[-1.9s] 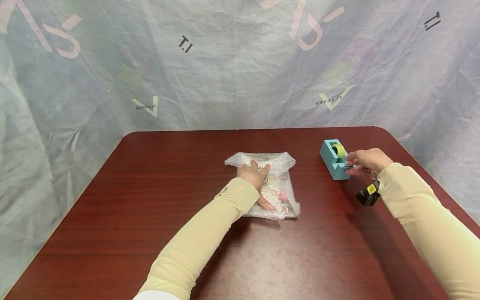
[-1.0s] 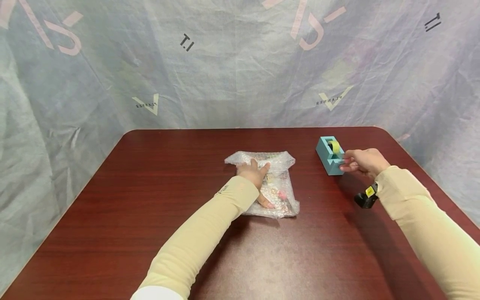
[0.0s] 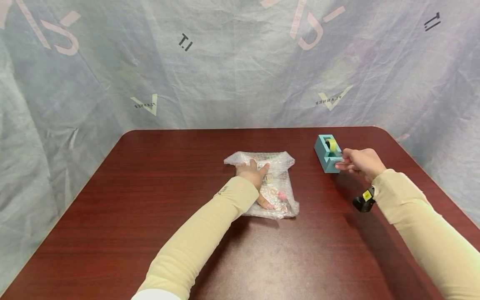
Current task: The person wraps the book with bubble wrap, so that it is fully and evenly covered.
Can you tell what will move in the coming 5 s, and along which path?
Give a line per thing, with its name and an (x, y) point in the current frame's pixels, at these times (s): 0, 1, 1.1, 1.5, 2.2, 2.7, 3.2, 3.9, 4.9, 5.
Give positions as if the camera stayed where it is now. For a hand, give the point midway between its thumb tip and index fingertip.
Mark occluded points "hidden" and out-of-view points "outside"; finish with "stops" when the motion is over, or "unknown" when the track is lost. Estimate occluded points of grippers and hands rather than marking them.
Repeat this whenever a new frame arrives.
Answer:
strip of clear tape: hidden hidden hidden (335, 158) (334, 166) (328, 169) (306, 172) (280, 157) (270, 172) (269, 172)
right hand: (342, 159) (340, 158) (341, 158) (342, 165) (334, 176) (326, 176) (307, 177) (278, 153) (270, 176) (269, 177)

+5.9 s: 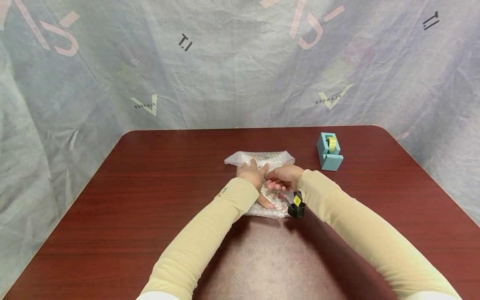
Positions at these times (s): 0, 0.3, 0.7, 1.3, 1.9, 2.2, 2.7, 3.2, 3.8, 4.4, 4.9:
right hand: (268, 180) (268, 181) (268, 183) (275, 182) (277, 175) (276, 175) (277, 178) (274, 182) (279, 191) (277, 192) (274, 192)

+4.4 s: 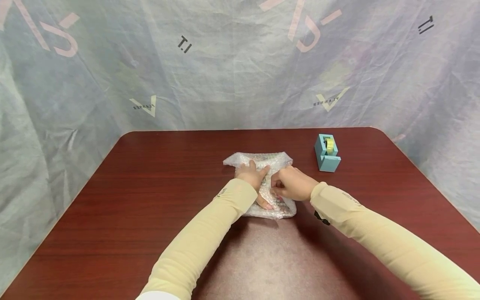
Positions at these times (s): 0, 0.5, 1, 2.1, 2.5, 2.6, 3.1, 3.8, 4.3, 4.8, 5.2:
right hand: (275, 193) (272, 193) (273, 185) (272, 186) (271, 185) (271, 186) (272, 183) (271, 182) (271, 180) (271, 184) (270, 186)

